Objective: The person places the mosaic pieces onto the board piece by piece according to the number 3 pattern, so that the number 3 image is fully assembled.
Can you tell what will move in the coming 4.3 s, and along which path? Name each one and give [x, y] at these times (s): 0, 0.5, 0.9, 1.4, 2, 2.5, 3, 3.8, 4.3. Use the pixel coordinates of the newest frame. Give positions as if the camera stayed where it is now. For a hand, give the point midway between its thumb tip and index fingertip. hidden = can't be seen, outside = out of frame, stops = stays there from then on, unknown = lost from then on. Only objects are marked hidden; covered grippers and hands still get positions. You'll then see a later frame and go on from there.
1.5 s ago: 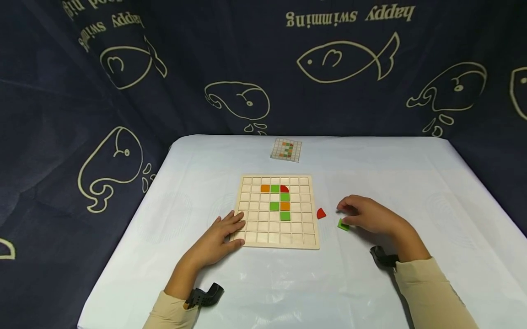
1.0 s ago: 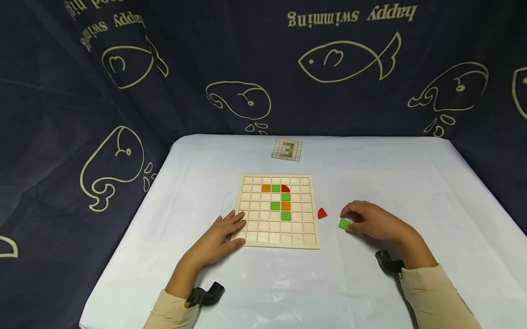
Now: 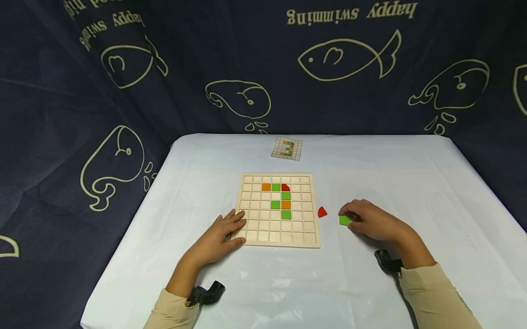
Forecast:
green square mosaic tile: [345, 220] [340, 214] [324, 209] [302, 208] [283, 217] [275, 221] stops
right hand: [347, 222] [341, 216] [326, 210] [303, 210] [283, 218] [275, 223] [275, 227] [276, 226] [308, 216]

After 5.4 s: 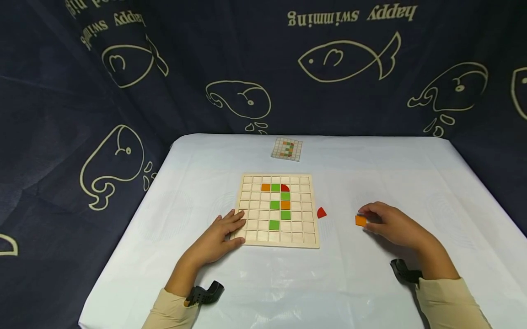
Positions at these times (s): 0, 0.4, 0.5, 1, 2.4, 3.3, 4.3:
orange square mosaic tile: [361, 220] [361, 220] [361, 220] [361, 220] [346, 213] [315, 205] [279, 210]
right hand: [364, 222] [364, 222] [364, 222] [363, 222] [348, 214] [317, 206] [280, 210]

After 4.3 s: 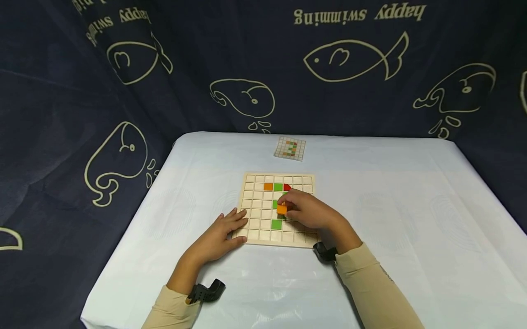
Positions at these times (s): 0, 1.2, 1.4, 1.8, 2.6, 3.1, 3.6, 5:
orange square mosaic tile: [282, 209] [265, 222] stops
right hand: [283, 210] [265, 224] [265, 225] [266, 226] [290, 214] [320, 210] [326, 216] [330, 215]

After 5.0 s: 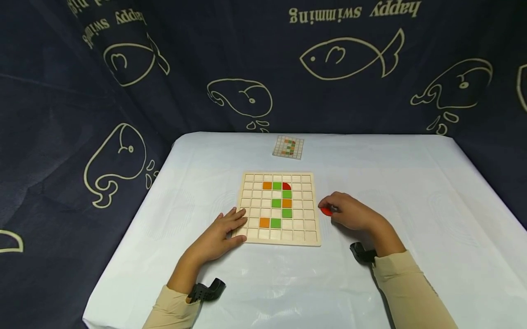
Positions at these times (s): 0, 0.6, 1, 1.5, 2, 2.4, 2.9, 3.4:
red quarter-circle mosaic tile: [327, 211] [327, 210] [327, 210] [326, 209] [317, 210] [302, 213] [293, 219] hidden
right hand: [328, 213] [330, 211] [331, 212] [328, 212] [318, 211] [303, 214] [292, 220] unknown

